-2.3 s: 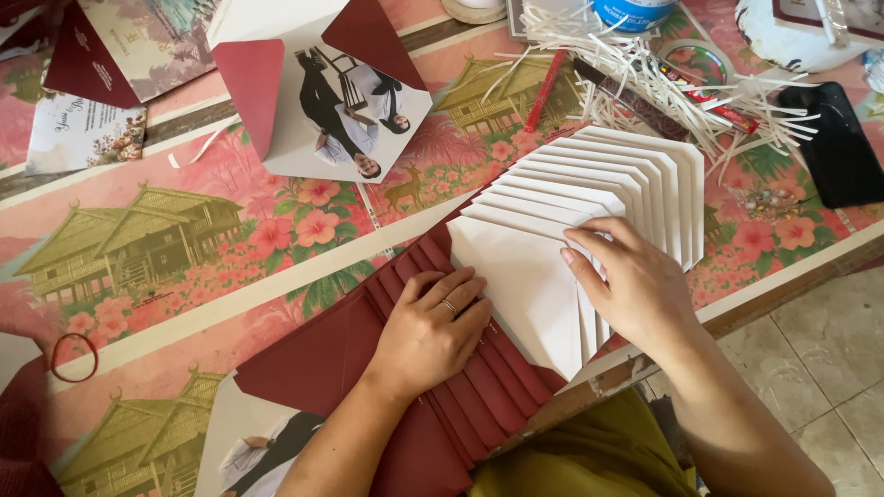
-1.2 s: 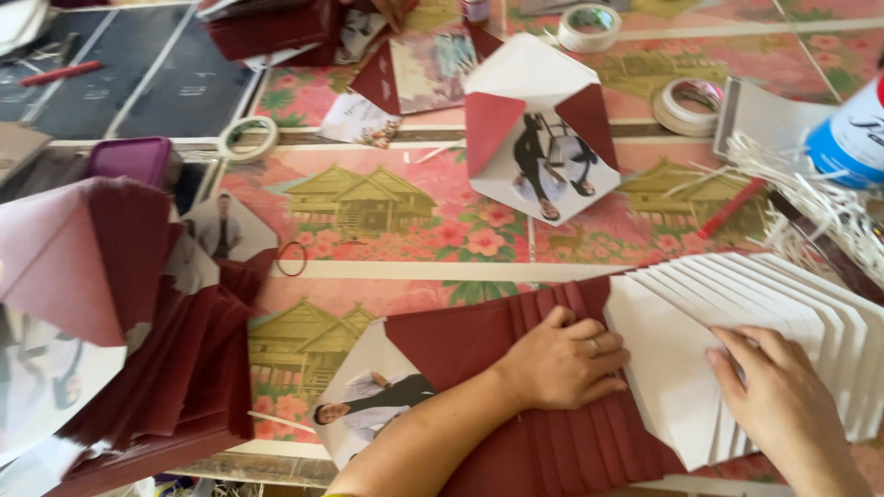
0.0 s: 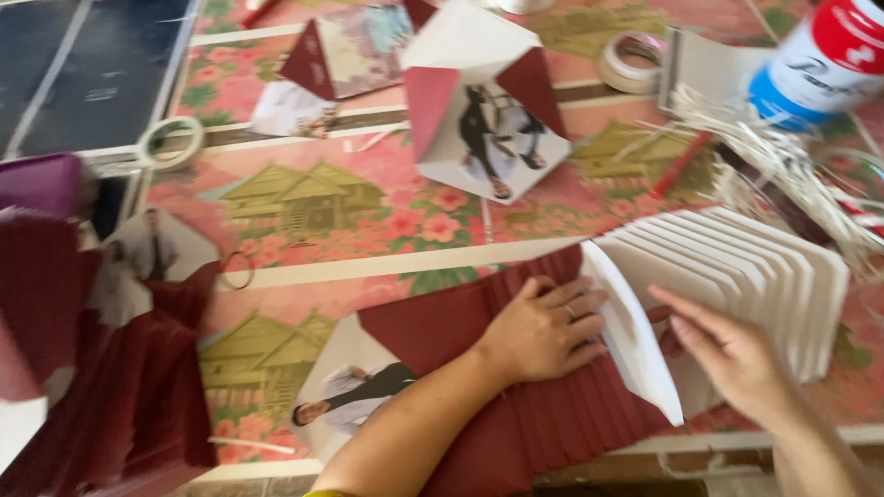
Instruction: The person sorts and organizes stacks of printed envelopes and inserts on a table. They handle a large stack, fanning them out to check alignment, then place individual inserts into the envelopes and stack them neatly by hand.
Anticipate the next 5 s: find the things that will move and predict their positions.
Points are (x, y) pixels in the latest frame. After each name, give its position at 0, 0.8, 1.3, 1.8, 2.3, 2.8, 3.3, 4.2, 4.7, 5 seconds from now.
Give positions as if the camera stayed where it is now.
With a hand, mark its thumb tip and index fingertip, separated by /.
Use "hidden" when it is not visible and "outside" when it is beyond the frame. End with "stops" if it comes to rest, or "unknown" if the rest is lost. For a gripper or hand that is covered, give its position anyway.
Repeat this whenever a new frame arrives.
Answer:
stack of maroon printed envelopes: (559, 366) (562, 362) (574, 360) (578, 354) (577, 353) (579, 345) (584, 354) (577, 342) (634, 333) (633, 327)
left hand: (609, 345)/(602, 327) (628, 340)/(619, 325) (648, 338)/(643, 309) (639, 328)/(616, 328) (666, 329)/(651, 306) (663, 313)/(648, 307) (658, 315)/(646, 308) (677, 310)/(677, 285) (677, 313)/(679, 291) (660, 299)/(657, 292)
right hand: (673, 331)/(653, 295) (729, 314)/(716, 298) (692, 313)/(678, 302) (645, 319)/(624, 293) (745, 296)/(744, 267) (739, 303)/(739, 280) (641, 320)/(629, 306) (675, 305)/(656, 295) (743, 265)/(741, 262) (691, 278)/(671, 251)

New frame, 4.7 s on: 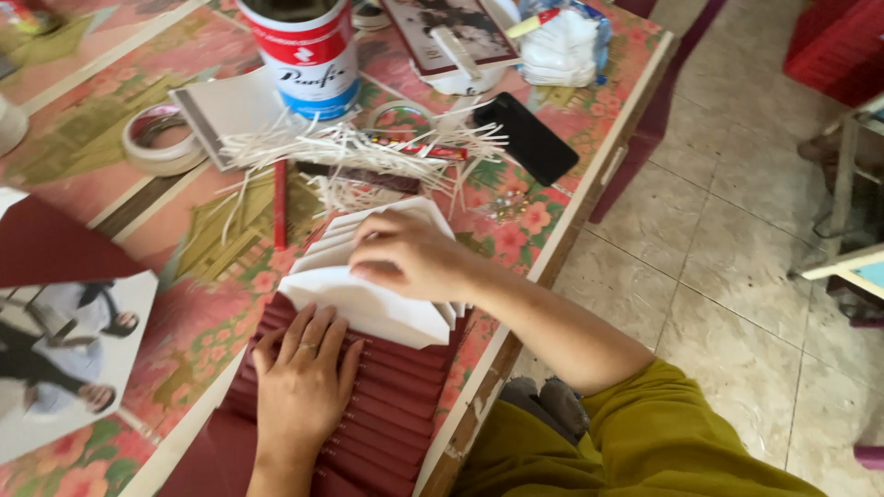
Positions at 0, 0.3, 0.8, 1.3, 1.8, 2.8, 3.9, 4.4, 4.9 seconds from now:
stack of maroon printed envelopes: (338, 400) (339, 390) (346, 373) (321, 400) (328, 414) (328, 393) (344, 400) (359, 431) (348, 439)
left hand: (359, 344)/(346, 325) (335, 349)/(330, 344) (356, 334)/(342, 308) (325, 358)/(320, 351) (360, 321)/(345, 305) (353, 320)/(345, 314) (393, 290)/(377, 272) (320, 327)/(305, 273) outside
right hand: (356, 275)/(356, 270) (344, 306)/(312, 299) (380, 258)/(374, 246) (353, 321)/(316, 322) (396, 248)/(380, 247) (373, 275)/(350, 274) (440, 237)/(429, 229) (426, 245)/(405, 237) (378, 268)/(359, 253)

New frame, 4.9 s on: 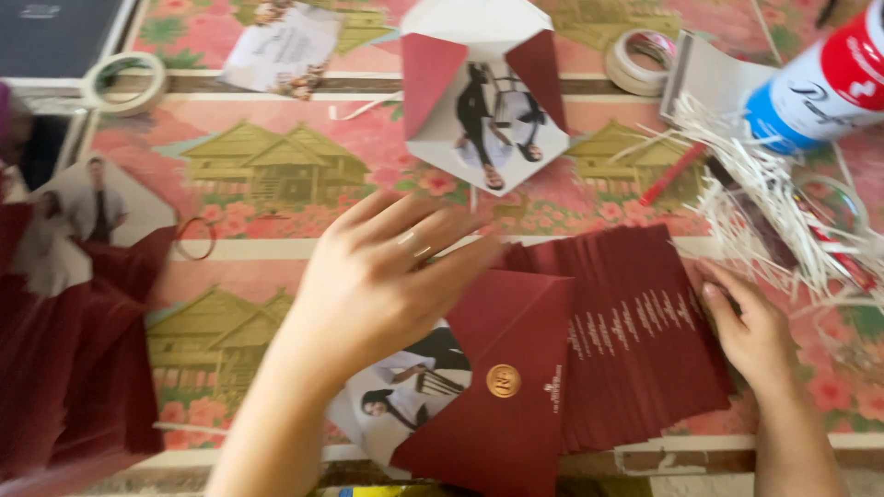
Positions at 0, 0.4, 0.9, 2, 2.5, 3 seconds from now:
stack of maroon printed envelopes: (539, 359) (545, 365) (585, 365) (677, 342) (582, 341) (519, 261)
left hand: (474, 255)/(491, 230) (501, 389)/(502, 321) (497, 300)/(468, 216) (519, 387)/(456, 258) (497, 383)/(421, 274) (503, 310)/(449, 219)
right hand: (712, 290)/(703, 264) (681, 294)/(653, 270) (664, 354)/(679, 311) (794, 362)/(813, 318) (621, 332)/(640, 270) (575, 287)/(577, 284)

